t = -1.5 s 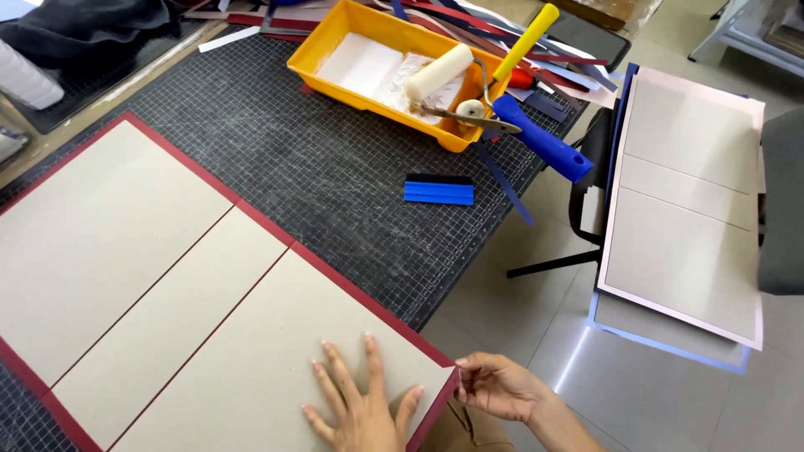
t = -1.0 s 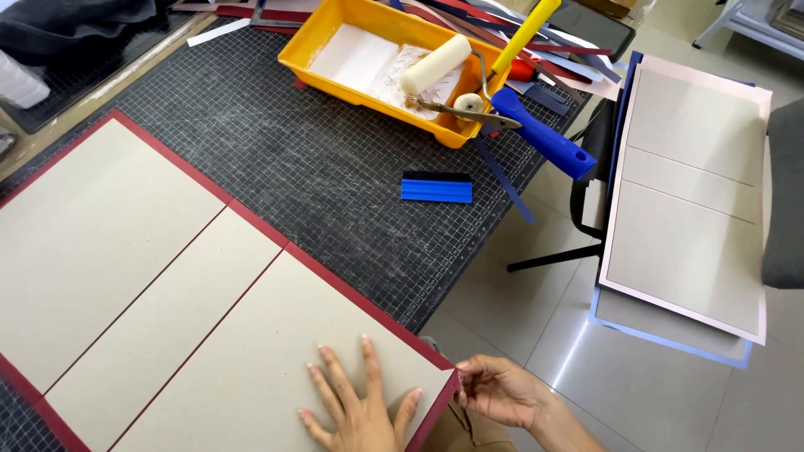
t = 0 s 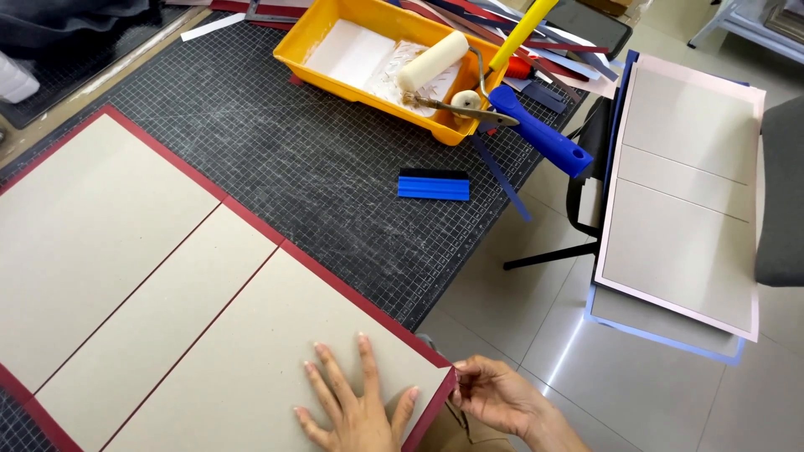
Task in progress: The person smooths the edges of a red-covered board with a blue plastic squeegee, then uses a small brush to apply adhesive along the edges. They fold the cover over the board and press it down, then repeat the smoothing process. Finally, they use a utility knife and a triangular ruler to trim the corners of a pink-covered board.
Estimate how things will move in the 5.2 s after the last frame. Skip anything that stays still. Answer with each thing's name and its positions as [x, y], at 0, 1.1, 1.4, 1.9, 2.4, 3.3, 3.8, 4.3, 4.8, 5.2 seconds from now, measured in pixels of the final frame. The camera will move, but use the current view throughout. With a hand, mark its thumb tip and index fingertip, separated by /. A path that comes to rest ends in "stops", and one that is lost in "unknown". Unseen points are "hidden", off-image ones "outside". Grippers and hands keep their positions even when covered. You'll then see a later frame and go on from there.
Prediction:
left hand: [418, 387]/[360, 340] [414, 384]/[360, 340] [417, 387]/[360, 340] [416, 385]/[359, 339] [416, 386]/[360, 339] outside outside outside outside outside
right hand: [457, 368]/[469, 368] [451, 366]/[451, 374] [458, 366]/[451, 372] [451, 364]/[452, 373] [451, 364]/[459, 376] outside outside outside outside outside

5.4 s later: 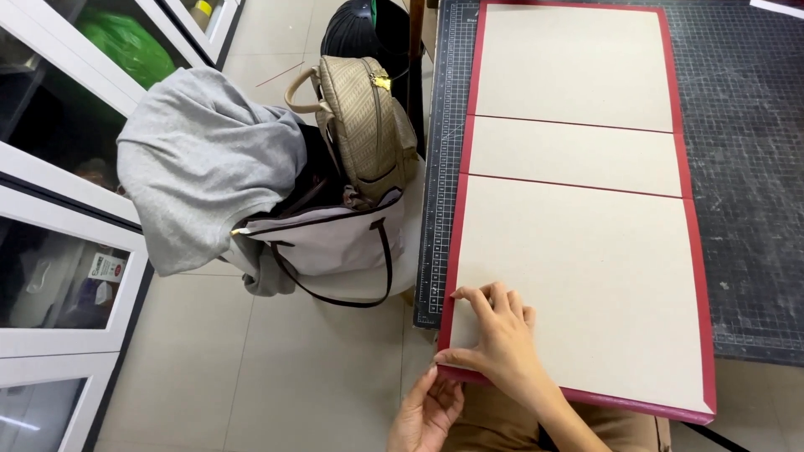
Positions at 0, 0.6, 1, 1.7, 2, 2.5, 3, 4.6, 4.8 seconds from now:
red-covered board: [574, 154] [574, 154] [574, 154] [574, 154] [574, 154] [574, 154] [585, 205] [599, 198] [598, 191]
right hand: [434, 357]/[454, 298] [434, 356]/[452, 297] [434, 356]/[453, 298] [435, 356]/[453, 299] [437, 358]/[456, 302] outside outside [799, 143]/outside outside

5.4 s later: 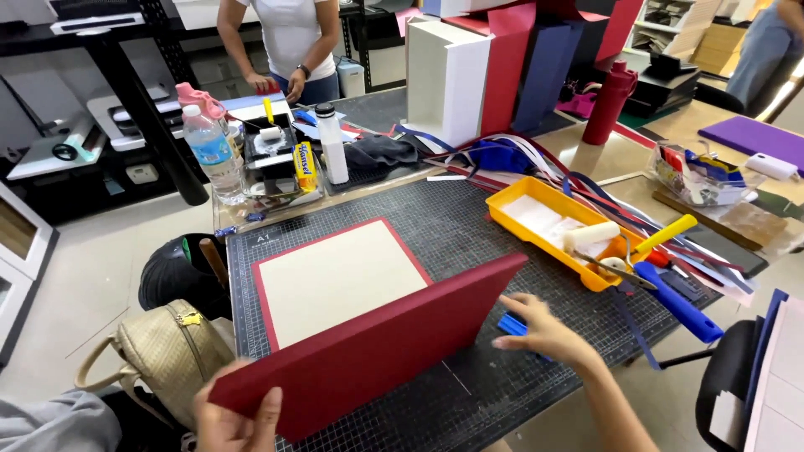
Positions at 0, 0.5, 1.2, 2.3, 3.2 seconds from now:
red-covered board: [367, 339] [352, 333] [354, 338] [360, 333] [349, 328]
left hand: [281, 385]/[241, 369] [475, 290]/[482, 273] [479, 270]/[484, 283] [352, 313]/[362, 306] [228, 337]/[224, 334]
right hand: [499, 341]/[498, 294] [464, 313]/[461, 286] [502, 274]/[502, 261] [503, 264]/[491, 265] [380, 279]/[385, 295]

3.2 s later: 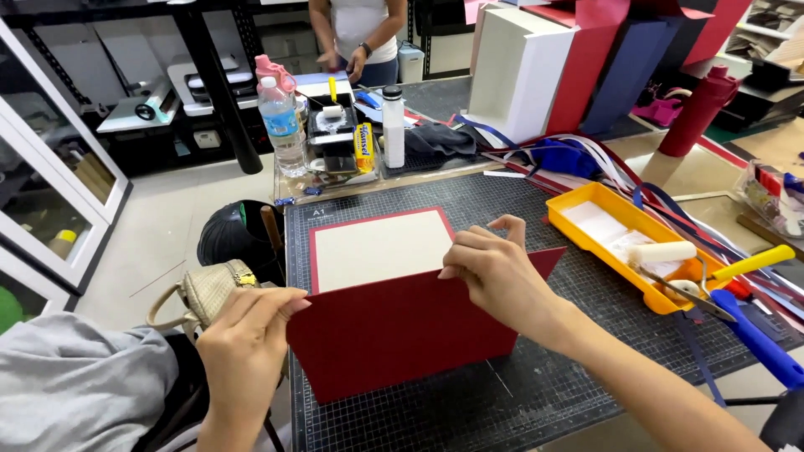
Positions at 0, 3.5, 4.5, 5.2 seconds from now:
red-covered board: [396, 308] [367, 311] [350, 311] [350, 311]
blue plastic squeegee: hidden [566, 282] [477, 233] [509, 246]
left hand: [304, 295]/[301, 291] [573, 371]/[579, 384] [471, 274]/[456, 249] [457, 269]/[447, 246]
right hand: [448, 262]/[452, 278] [569, 267]/[562, 282] [483, 254]/[479, 236] [520, 263]/[514, 249]

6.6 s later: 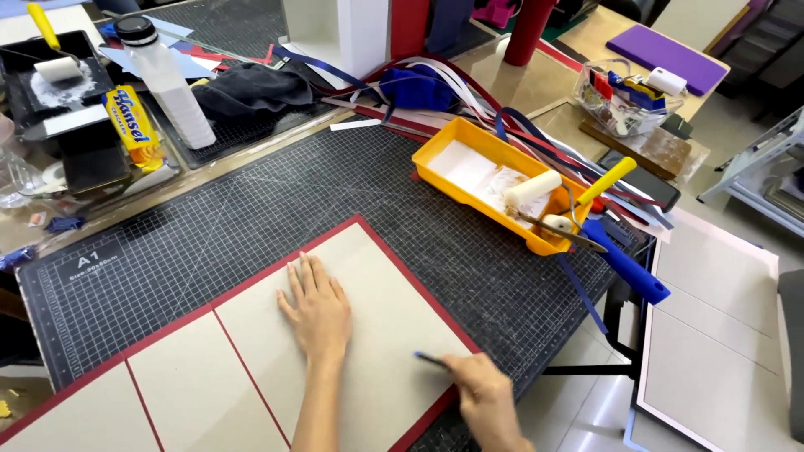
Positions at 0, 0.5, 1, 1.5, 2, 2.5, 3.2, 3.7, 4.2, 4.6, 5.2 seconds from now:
blue plastic squeegee: [436, 362] [471, 325] [471, 341] [487, 358] [489, 354] [436, 291] [406, 253] [409, 267] [409, 259] [392, 253] [445, 340]
left hand: [332, 281]/[312, 258] [333, 282]/[313, 259] [335, 282]/[317, 261] [334, 283]/[316, 262] [335, 281]/[318, 261] [335, 282]/[317, 261] [334, 282]/[315, 261] [335, 282]/[316, 260] [335, 280]/[312, 256] [335, 280]/[312, 256] [365, 240]/[311, 228]
right hand: [457, 374]/[440, 357] [491, 327]/[474, 316] [470, 342]/[454, 329] [486, 358]/[468, 351] [486, 353]/[469, 346] [435, 295]/[424, 280] [403, 258]/[398, 241] [410, 270]/[402, 256] [413, 259]/[401, 248] [397, 253]/[384, 243] [448, 340]/[436, 329]

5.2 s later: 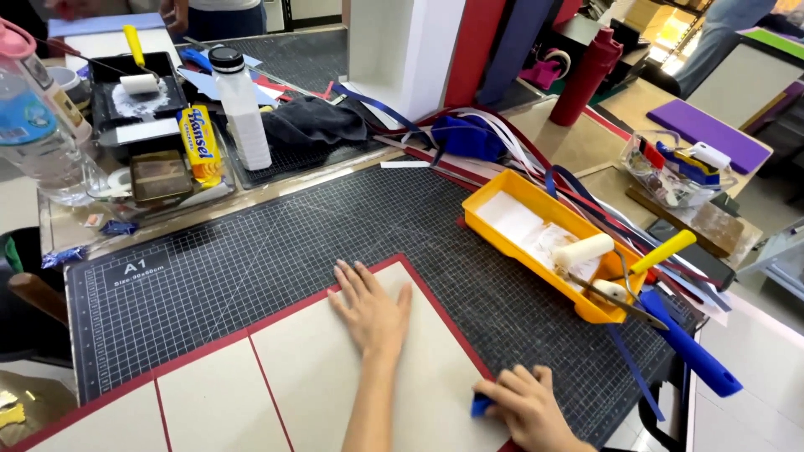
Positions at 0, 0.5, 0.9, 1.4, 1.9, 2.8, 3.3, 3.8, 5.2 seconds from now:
blue plastic squeegee: [484, 403] [471, 367] [409, 250] [400, 248] [390, 232] [392, 228] [455, 334] [534, 413] [400, 251]
left hand: [407, 282]/[355, 263] [395, 251]/[355, 236] [379, 267]/[350, 229] [352, 250]/[357, 245] [350, 257]/[347, 245] [340, 258]/[333, 246] [343, 258]/[334, 248] [349, 258]/[341, 247] [357, 257]/[354, 244]
right hand: [487, 403]/[475, 389] [477, 367]/[465, 349] [409, 255]/[408, 238] [398, 251]/[398, 234] [391, 234]/[388, 218] [390, 231]/[392, 214] [467, 329]/[453, 332] [547, 415]/[520, 416] [398, 256]/[398, 238]

